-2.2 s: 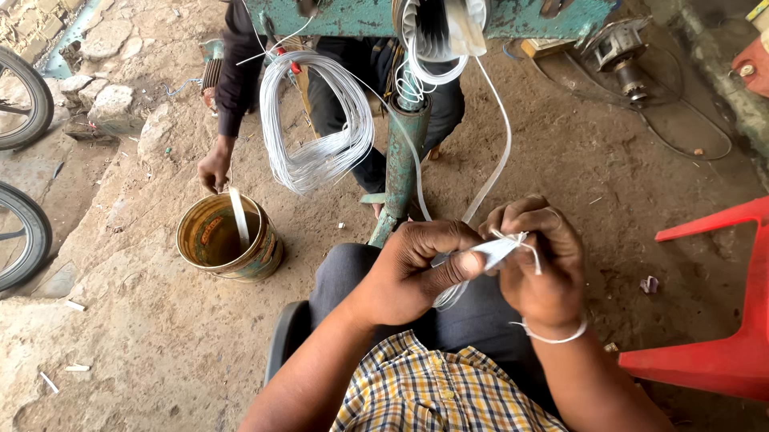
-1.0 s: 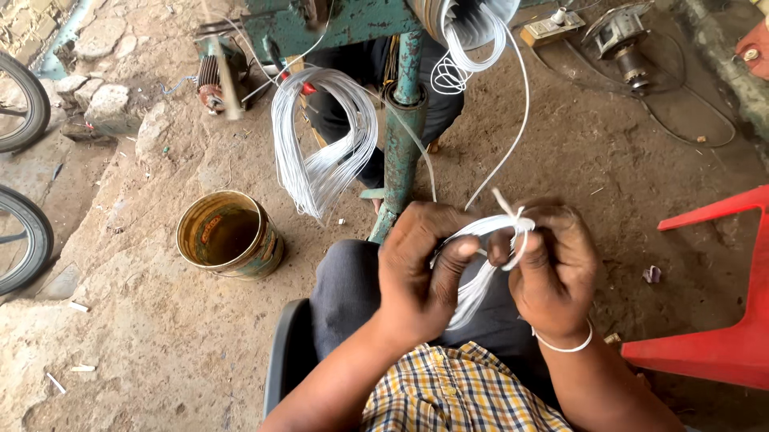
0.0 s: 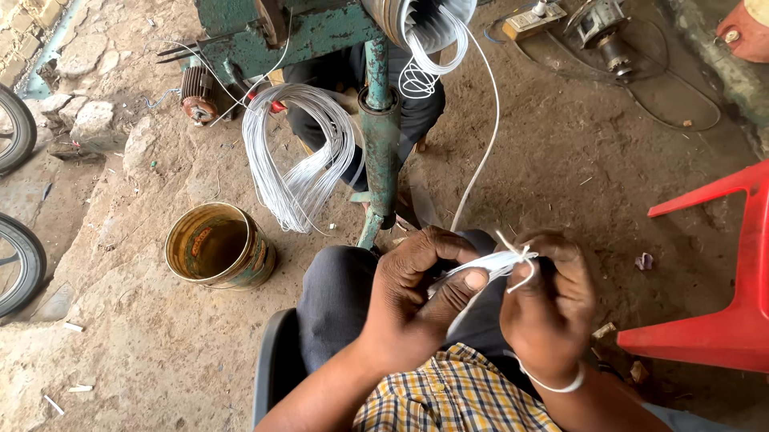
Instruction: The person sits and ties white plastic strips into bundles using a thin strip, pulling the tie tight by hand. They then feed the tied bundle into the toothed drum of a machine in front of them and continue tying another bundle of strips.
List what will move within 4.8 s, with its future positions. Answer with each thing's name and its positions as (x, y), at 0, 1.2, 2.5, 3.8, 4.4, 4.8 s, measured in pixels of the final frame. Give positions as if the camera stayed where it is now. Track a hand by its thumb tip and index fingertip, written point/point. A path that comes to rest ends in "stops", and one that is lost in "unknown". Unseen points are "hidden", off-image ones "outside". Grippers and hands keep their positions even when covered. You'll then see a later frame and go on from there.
white wire coil tied with string: (483, 271) (481, 325) (489, 306) (483, 301) (460, 254) (423, 230)
left hand: (481, 279)/(477, 264) (479, 344)/(482, 322) (499, 315)/(495, 300) (478, 288)/(470, 295) (410, 238)/(435, 247) (338, 195)/(372, 203)
right hand: (530, 265)/(532, 247) (515, 316)/(510, 308) (523, 308)/(519, 295) (509, 284)/(484, 277) (490, 254)/(479, 264) (484, 252)/(489, 271)

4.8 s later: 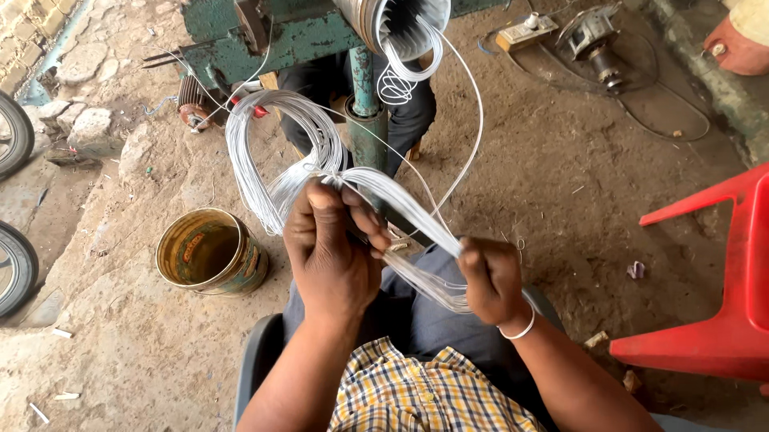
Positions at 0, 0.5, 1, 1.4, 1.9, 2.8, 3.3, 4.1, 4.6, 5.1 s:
white wire coil tied with string: (406, 234) (470, 259) (444, 283) (456, 288) (456, 292) (454, 297) stops
left hand: (318, 198)/(353, 207) (455, 257)/(457, 260) outside/(554, 384) (393, 243)/(388, 204) (360, 26)/outside (358, 24)/(347, 2) unknown
right hand: (468, 257)/(474, 276) (479, 265)/(469, 229) (482, 254)/(470, 233) (501, 251)/(487, 237) (507, 265)/(495, 241) (498, 270)/(486, 247) (505, 276)/(489, 248) (504, 270)/(491, 244) (506, 269)/(494, 243) (503, 275)/(491, 248)

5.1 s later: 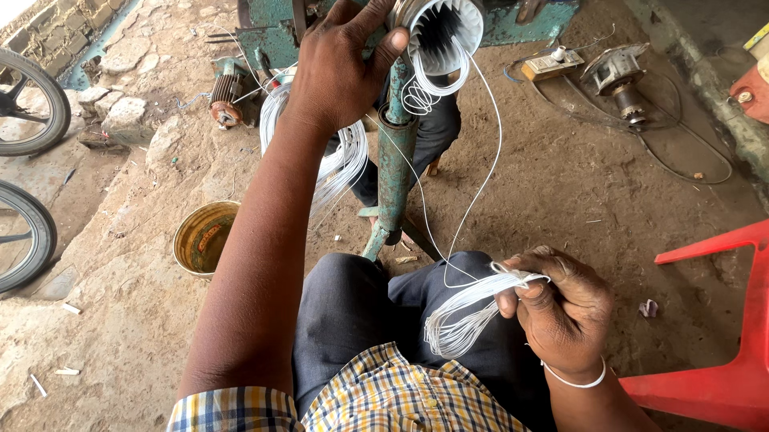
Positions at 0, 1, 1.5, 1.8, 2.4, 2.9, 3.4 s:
white wire coil tied with string: (473, 307) (477, 306) (474, 306) (478, 304) (481, 287) (528, 239) (554, 240)
teal swivel stand with toothed metal drum: (408, 29) (408, 29) (408, 29) (395, 43) (389, 37) (402, 48) (411, 36)
left hand: (403, 38)/outside (402, 35)/(393, 14) (404, 34)/(395, 23) (287, 22)/(281, 23) (358, 85)/(325, 29) (507, 158)/(520, 96) (431, 113)/(437, 96)
right hand: (523, 288)/(512, 260) (528, 288)/(518, 259) (527, 287)/(515, 261) (531, 286)/(519, 258) (535, 258)/(524, 242) (625, 171)/(622, 156) (624, 181)/(635, 152)

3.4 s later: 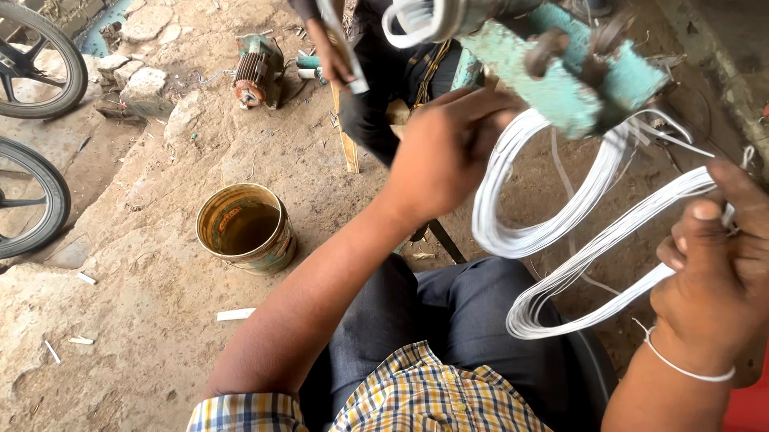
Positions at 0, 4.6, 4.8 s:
white wire coil tied with string: (613, 258) (561, 216) (570, 241)
teal swivel stand with toothed metal drum: (517, 42) hidden (512, 68)
right hand: (701, 206)/(713, 177) (603, 150)/(609, 129) (651, 192)/(662, 170)

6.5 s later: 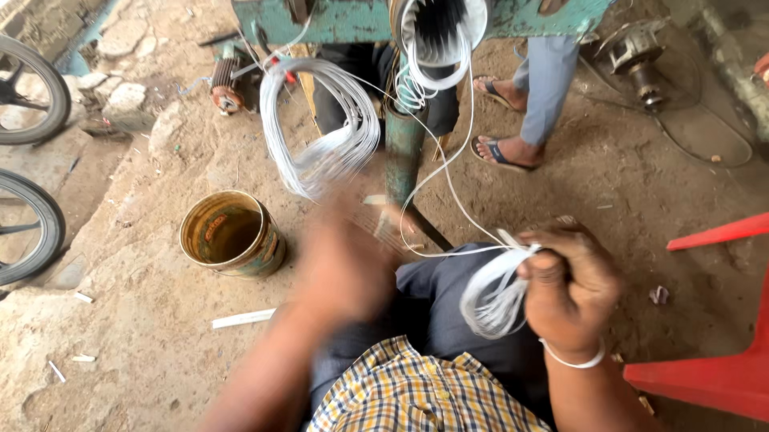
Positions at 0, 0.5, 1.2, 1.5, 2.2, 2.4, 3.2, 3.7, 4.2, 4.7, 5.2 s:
white wire coil tied with string: (499, 288) (492, 268) (477, 278) (473, 308) (485, 328) (466, 325) (435, 311) (440, 294) (418, 276) (454, 286) (484, 324)
left hand: (380, 229)/(371, 177) (478, 284)/(499, 275) (466, 299)/(480, 286) (465, 316)/(475, 318) (471, 331)/(497, 326) (454, 327)/(465, 319) (397, 304)/(424, 314) (401, 284)/(430, 299) (357, 252)/(386, 261) (457, 288)/(454, 272) (466, 335)/(473, 325)
right hand: (537, 253)/(527, 235) (514, 272)/(493, 251) (504, 278)/(505, 257) (494, 305)/(488, 293) (509, 333)/(495, 305) (496, 320)/(473, 308) (466, 307)/(444, 304) (479, 282)/(466, 296) (454, 277)/(449, 244) (495, 285)/(496, 260) (520, 319)/(505, 313)

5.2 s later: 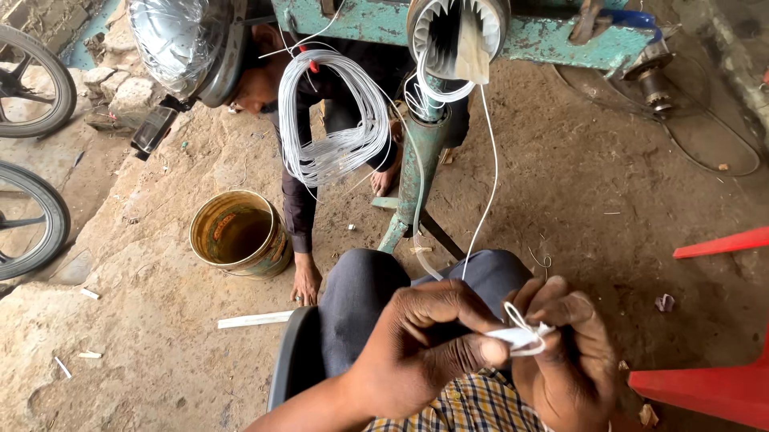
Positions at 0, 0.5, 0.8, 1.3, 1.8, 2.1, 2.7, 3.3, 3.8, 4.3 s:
white wire coil tied with string: (512, 338) (497, 376) (491, 416) (491, 406) (501, 412) (508, 395) (504, 381) (497, 375) (503, 364) (514, 373)
left hand: (497, 350)/(502, 339) (488, 376)/(487, 369) outside/(495, 414) outside/(492, 417) (500, 422)/(500, 407) (502, 419)/(503, 399) (503, 400)/(506, 379) (498, 400)/(504, 378) (488, 365)/(491, 356) (500, 389)/(511, 368)
right hand: (548, 334)/(532, 327) (534, 380)/(527, 367) (531, 415)/(525, 392) outside/(528, 413) (533, 406)/(533, 372) (537, 393)/(526, 378) (546, 383)/(538, 370) (525, 365)/(513, 351) (530, 365)/(511, 351) (554, 365)/(532, 351)

